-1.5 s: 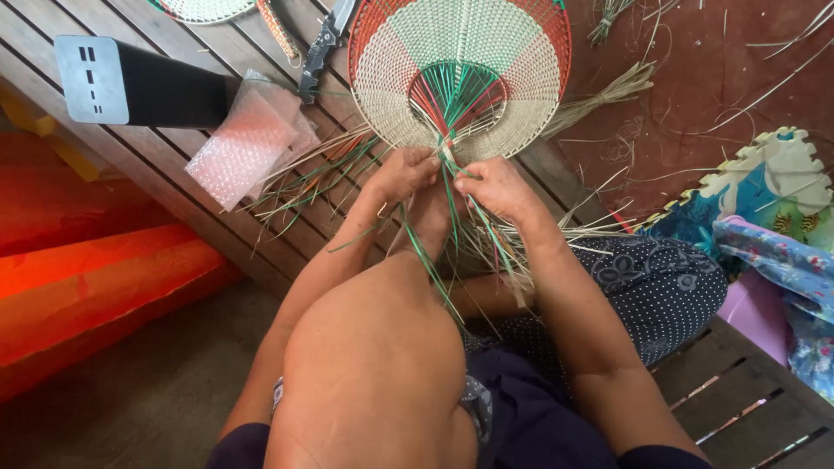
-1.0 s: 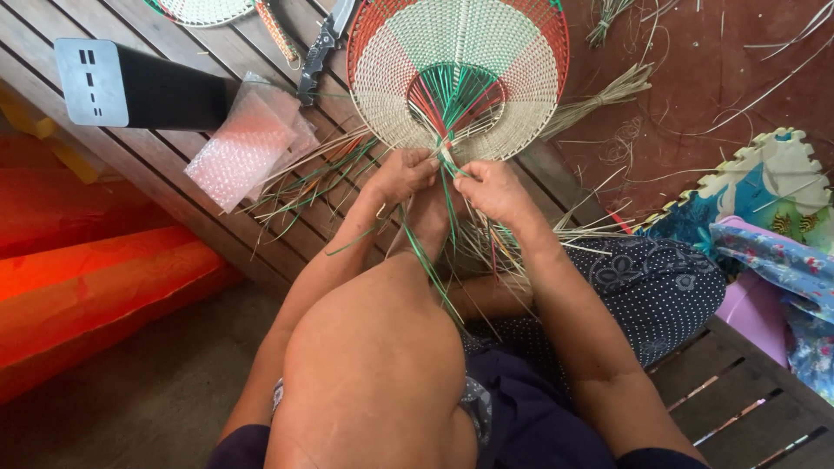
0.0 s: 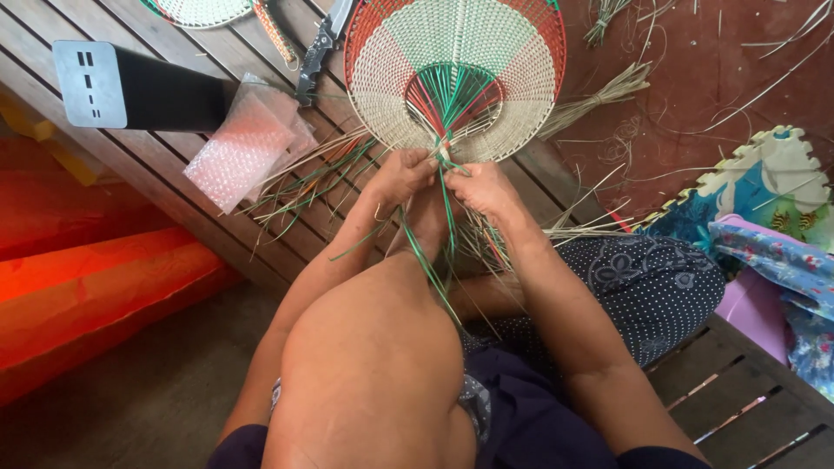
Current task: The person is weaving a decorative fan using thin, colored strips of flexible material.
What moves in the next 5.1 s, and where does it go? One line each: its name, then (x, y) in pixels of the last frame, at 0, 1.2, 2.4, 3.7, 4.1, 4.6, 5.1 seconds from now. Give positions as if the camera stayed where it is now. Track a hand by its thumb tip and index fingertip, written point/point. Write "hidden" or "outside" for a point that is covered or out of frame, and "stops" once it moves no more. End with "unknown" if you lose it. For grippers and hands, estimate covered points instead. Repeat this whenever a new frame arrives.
right hand: (440, 175)/(448, 183) (449, 180)/(453, 182) (435, 185)/(446, 184) (448, 179)/(451, 186) (455, 194)/(458, 200) (442, 183)/(448, 193) (443, 181)/(449, 188)

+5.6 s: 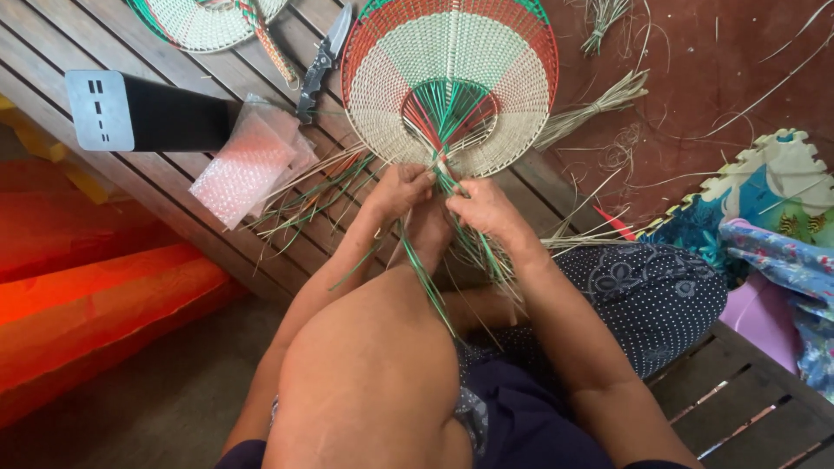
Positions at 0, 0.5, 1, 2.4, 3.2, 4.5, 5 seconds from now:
left hand: (433, 176)/(428, 189) (434, 177)/(427, 190) (438, 178)/(428, 188) (436, 176)/(432, 192) (436, 174)/(433, 193) (441, 199)/(439, 201) (434, 180)/(434, 188)
right hand: (447, 204)/(449, 208) (440, 198)/(446, 206) (435, 196)/(444, 205) (470, 139)/(449, 124) (467, 145)/(449, 133) (454, 162)/(458, 160) (446, 171)/(440, 169)

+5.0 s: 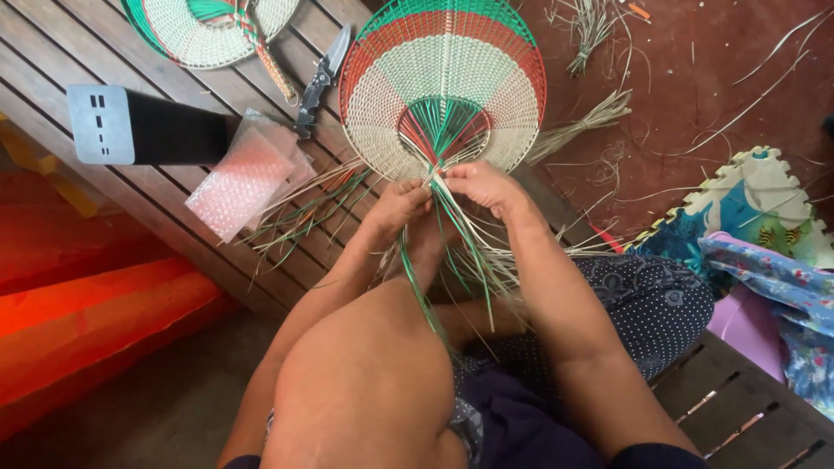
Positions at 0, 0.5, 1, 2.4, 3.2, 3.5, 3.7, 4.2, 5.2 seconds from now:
left hand: (431, 193)/(430, 200) (426, 191)/(430, 193) (434, 185)/(435, 190) (428, 195)/(429, 195) (328, 188)/(340, 162) (413, 167)/(407, 156) (418, 171)/(410, 172) (384, 229)/(385, 225) (418, 167)/(408, 157)
right hand: (442, 184)/(437, 182) (439, 180)/(446, 188) (437, 201)/(448, 209) (434, 195)/(440, 195) (435, 186)/(439, 203) (435, 185)/(436, 198) (434, 184)/(436, 197) (436, 184)/(439, 194) (429, 181)/(434, 188)

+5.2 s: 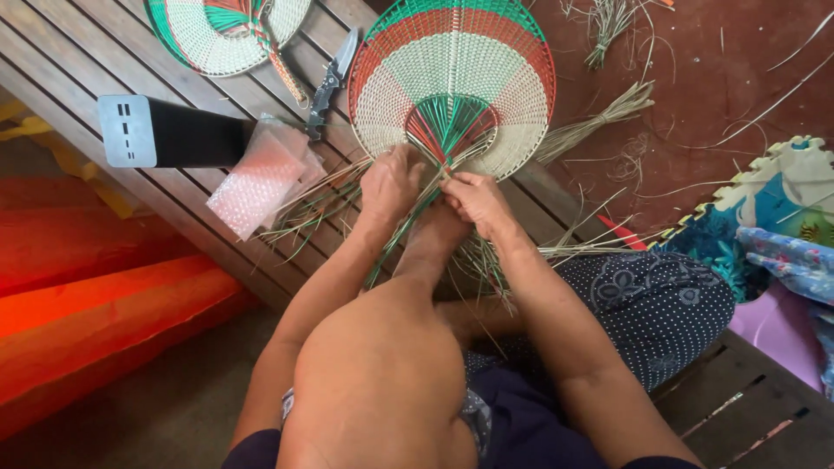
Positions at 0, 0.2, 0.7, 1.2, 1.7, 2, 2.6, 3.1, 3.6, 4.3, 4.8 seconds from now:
left hand: (425, 168)/(415, 159) (436, 179)/(431, 176) (427, 181)/(424, 179) (434, 172)/(439, 174) (432, 179)/(432, 174) (434, 187)/(425, 174) (432, 203)/(438, 193) (440, 239)/(434, 233) (423, 177)/(427, 165) (438, 189)/(440, 186) (447, 185)/(452, 182)
right hand: (436, 182)/(441, 188) (440, 186)/(443, 191) (441, 187)/(445, 192) (440, 184)/(445, 188) (438, 187)/(444, 191) (440, 184)/(449, 187) (444, 193)/(446, 189) (445, 192)/(445, 194) (439, 194)/(444, 198) (442, 198)/(446, 201) (457, 226)/(460, 230)

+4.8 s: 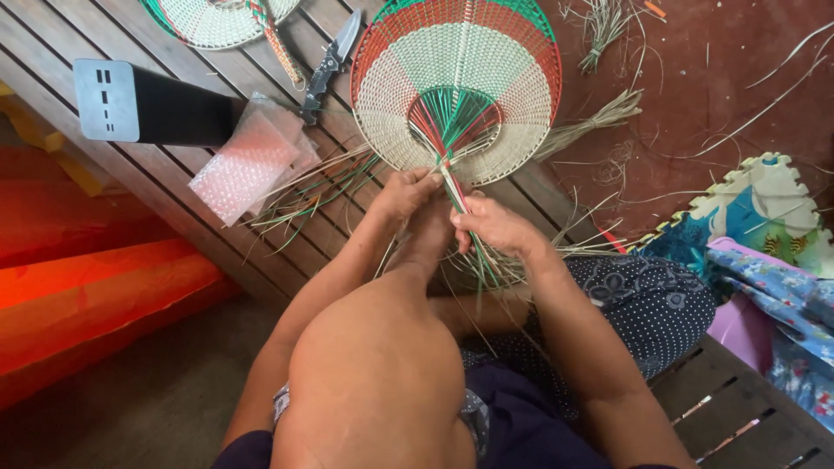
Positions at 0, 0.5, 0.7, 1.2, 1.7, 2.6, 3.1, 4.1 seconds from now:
left hand: (443, 177)/(448, 175) (444, 176)/(452, 169) (446, 178)/(454, 171) (432, 182)/(431, 186) (381, 219)/(373, 220) (445, 172)/(440, 174) (433, 175)/(433, 171) (443, 207)/(443, 219)
right hand: (452, 220)/(454, 224) (442, 153)/(445, 176) (435, 163)/(439, 179) (437, 181)/(438, 185) (440, 177)/(446, 192) (438, 173)/(440, 173) (440, 178)/(439, 180) (436, 187)/(435, 184)

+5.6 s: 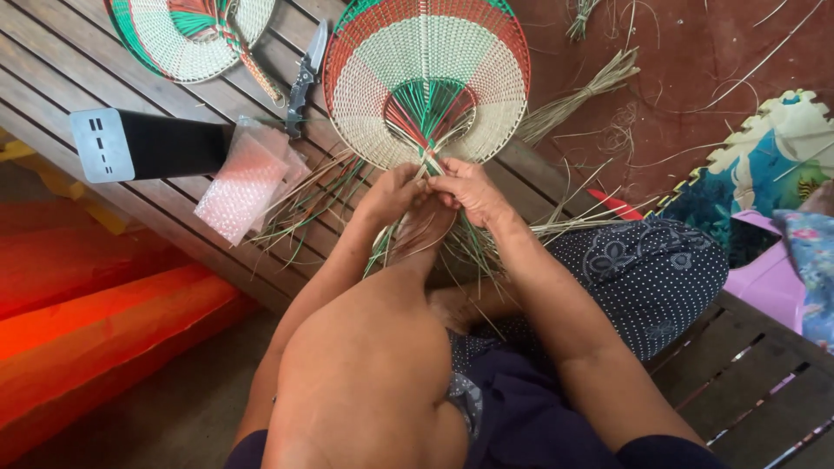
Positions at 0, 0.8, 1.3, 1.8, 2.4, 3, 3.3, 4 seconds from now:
left hand: (425, 184)/(430, 177) (423, 164)/(425, 169) (420, 166)/(419, 164) (412, 159)/(419, 163) (419, 168)/(423, 167) stops
right hand: (427, 182)/(428, 172) (429, 184)/(426, 172) (448, 199)/(447, 207) (549, 349)/(542, 334) (433, 181)/(421, 174) (434, 176)/(432, 175) stops

